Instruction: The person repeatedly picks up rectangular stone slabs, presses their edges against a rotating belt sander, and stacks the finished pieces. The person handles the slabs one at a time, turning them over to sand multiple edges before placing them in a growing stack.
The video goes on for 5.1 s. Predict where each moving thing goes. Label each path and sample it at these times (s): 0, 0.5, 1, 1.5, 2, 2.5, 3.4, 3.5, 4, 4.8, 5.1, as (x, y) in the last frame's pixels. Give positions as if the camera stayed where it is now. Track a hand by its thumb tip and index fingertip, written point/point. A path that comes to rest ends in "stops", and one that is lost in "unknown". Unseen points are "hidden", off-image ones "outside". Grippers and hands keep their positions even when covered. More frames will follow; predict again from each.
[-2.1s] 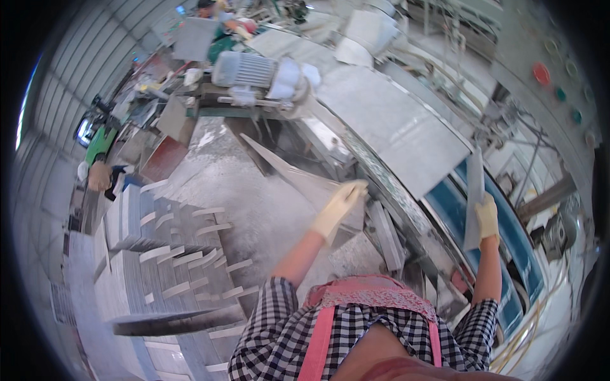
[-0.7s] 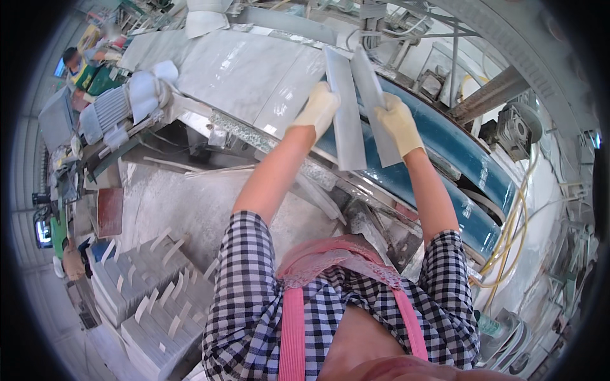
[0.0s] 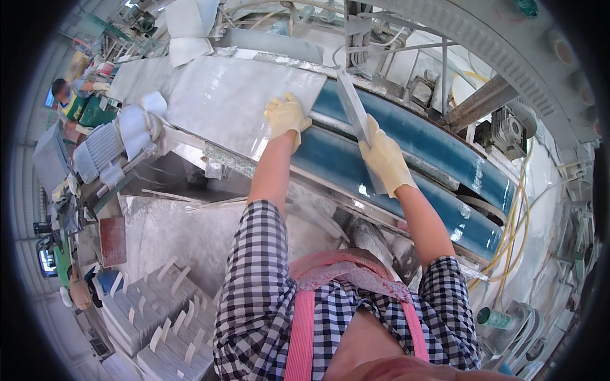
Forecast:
bundle of grey marble slabs: (360, 129) (363, 131) (361, 127) (363, 128) (368, 131) (377, 134) (381, 129) (382, 130) (381, 126) (367, 169) (392, 175)
grey marble slab: (294, 110) (323, 130) hidden hidden hidden hidden hidden hidden hidden hidden hidden
grey marble slab: hidden (265, 109) (268, 109) (267, 98) (359, 138) hidden hidden hidden hidden hidden hidden
grey marble slab: hidden hidden hidden hidden (241, 103) (249, 101) (353, 144) (357, 144) hidden hidden hidden
left hand: (304, 119)/(283, 99) (313, 114)/(314, 110) (286, 106)/(276, 100) (272, 96)/(268, 94) (352, 120)/(358, 119) (265, 103)/(247, 86) (352, 122)/(356, 120) (358, 121)/(364, 120) (283, 187)/(293, 177) (324, 163)/(319, 131) (338, 143)/(339, 129)
right hand: (365, 142)/(372, 115) (360, 130)/(369, 118) (363, 138)/(377, 116) (367, 137)/(380, 118) (362, 134)/(384, 116) (376, 143)/(396, 120) (377, 131)/(397, 113) (376, 130)/(398, 113) (377, 125)/(396, 115) (395, 181)/(396, 142) (429, 198)/(470, 176)

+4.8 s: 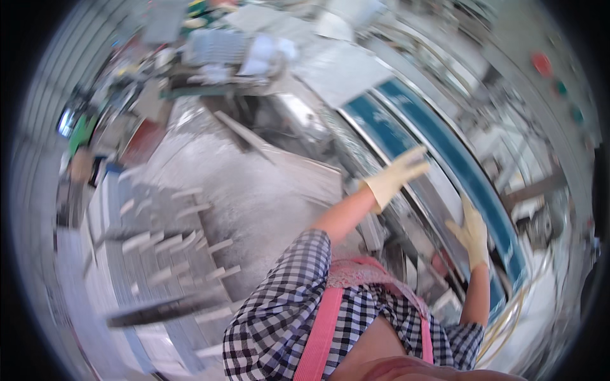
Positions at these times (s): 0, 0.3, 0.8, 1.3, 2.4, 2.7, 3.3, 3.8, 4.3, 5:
bundle of grey marble slabs: (440, 200) (454, 216) (455, 214) (453, 211) (233, 348) (207, 374) (167, 365) (131, 360) (126, 352) (124, 353)
left hand: (425, 174)/(425, 152) (431, 169)/(431, 161) (414, 180)/(422, 159) (404, 185)/(411, 164) (243, 355)/(242, 344) outside/(227, 374) (190, 375)/(189, 367) (161, 368)/(157, 365) (152, 362)/(144, 364) (139, 363)/(146, 356)
right hand: (450, 224)/(465, 194) (469, 249)/(502, 248) (455, 248)/(478, 238) (448, 245)/(467, 242) (257, 299)/(265, 294) (210, 330)/(215, 322) (172, 324)/(177, 316) (133, 335)/(129, 322) (121, 317)/(123, 318) (115, 319)/(120, 313)

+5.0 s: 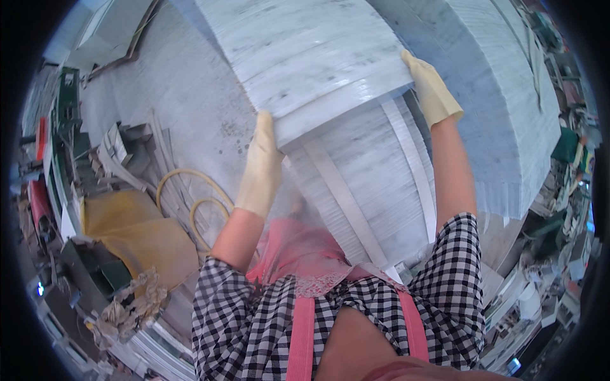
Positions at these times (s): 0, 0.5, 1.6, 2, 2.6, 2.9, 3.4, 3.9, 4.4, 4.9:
bundle of grey marble slabs: (341, 110) (341, 115) (425, 150) (425, 150) hidden hidden hidden hidden hidden hidden
left hand: (262, 111)/(282, 112) (280, 101)/(255, 67) (282, 122)/(285, 106) (401, 168)/(394, 133) (480, 281)/(474, 283) (512, 292)/(505, 293) (539, 317)/(540, 317) unknown
right hand: (406, 51)/(399, 55) (413, 57)/(405, 60) (443, 274)/(440, 265) (408, 304)/(404, 302) (423, 349)/(419, 347) (450, 347)/(446, 345) (489, 334)/(495, 336) stops

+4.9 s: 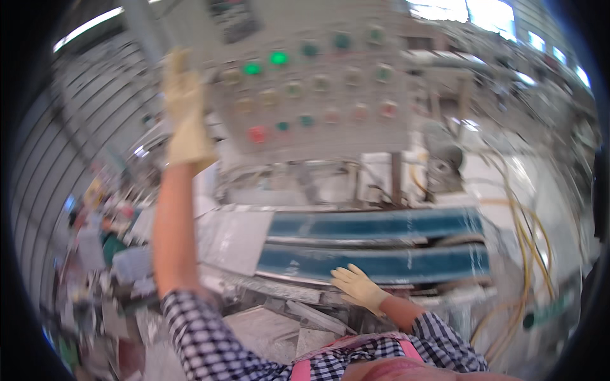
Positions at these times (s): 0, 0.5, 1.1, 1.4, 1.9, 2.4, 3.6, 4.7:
left hand: (192, 72)/(177, 50) (316, 257)/(307, 255) (214, 377)/(209, 371) outside outside outside outside (206, 375)/(211, 376)
right hand: (343, 296)/(334, 281) (346, 294)/(343, 281) (291, 351)/(289, 335) (321, 367)/(319, 359) (348, 353)/(346, 350) (278, 351)/(285, 352) (252, 335)/(260, 334) (255, 332)/(262, 336)

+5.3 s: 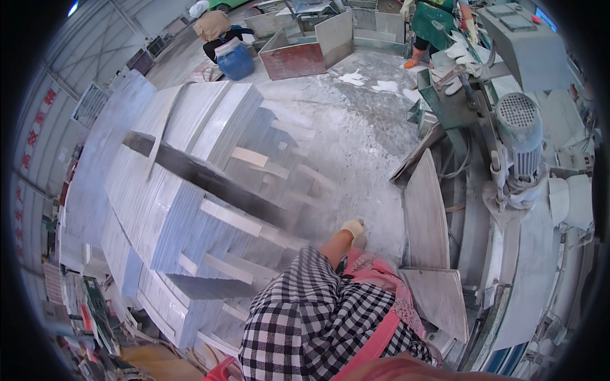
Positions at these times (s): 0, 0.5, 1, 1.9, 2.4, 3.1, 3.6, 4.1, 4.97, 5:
bundle of grey marble slabs: hidden hidden hidden (525, 344) (518, 340) (540, 319) (549, 328) (550, 329) (554, 315) (553, 315)
grey marble slab: hidden hidden hidden hidden hidden hidden (538, 305) (535, 305) (549, 310) (549, 310)
left hand: (364, 227)/(363, 228) (340, 243)/(338, 241) (369, 227)/(366, 228) (421, 242)/(417, 241) (368, 237)/(363, 237) (523, 262)/(522, 261) (537, 314)/(552, 290) (536, 316)/(551, 290) (558, 301)/(555, 297) (557, 302)/(555, 294)
right hand: (428, 330)/(423, 332) (423, 335)/(418, 337) (419, 343)/(426, 332) (491, 377)/(488, 374) (522, 333)/(523, 339) (536, 320)/(537, 321) (540, 332)/(541, 330) (540, 335)/(541, 334) (548, 315)/(548, 317) (547, 315)/(547, 319)

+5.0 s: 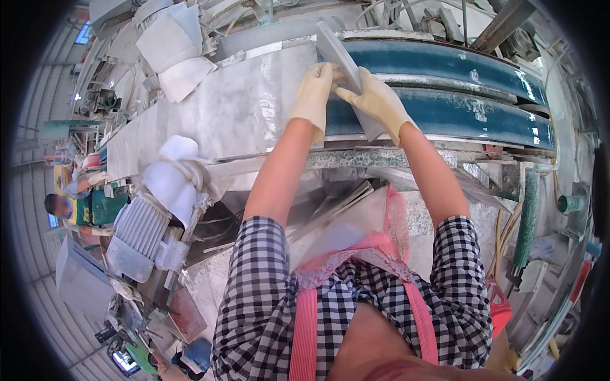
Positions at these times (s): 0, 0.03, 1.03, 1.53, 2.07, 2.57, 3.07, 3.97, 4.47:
bundle of grey marble slabs: (349, 78) (349, 79) (331, 73) (325, 66) (333, 67) (335, 71) (335, 66) (339, 71) (348, 70)
grey marble slab: (299, 93) (299, 93) (323, 88) hidden hidden hidden hidden hidden hidden
grey marble slab: hidden hidden (273, 95) (280, 95) (319, 82) hidden hidden hidden hidden
grey marble slab: hidden hidden hidden hidden (246, 99) (252, 98) (306, 87) hidden hidden
grey marble slab: hidden hidden hidden hidden hidden hidden (221, 104) (225, 98) (321, 89)
left hand: (329, 67)/(328, 65) (331, 67)/(324, 64) (309, 74)/(312, 68) (295, 85)/(270, 77) (308, 75)/(310, 71) (264, 90)/(246, 85) (290, 82)/(294, 77) (233, 91)/(227, 88) (311, 85)/(312, 79)
right hand: (349, 88)/(357, 79) (349, 89)/(359, 81) (334, 81)/(341, 71) (345, 87)/(345, 72) (332, 79)/(347, 68) (339, 83)/(352, 62) (335, 78)/(354, 63) (346, 84)/(363, 55) (343, 84)/(367, 64)

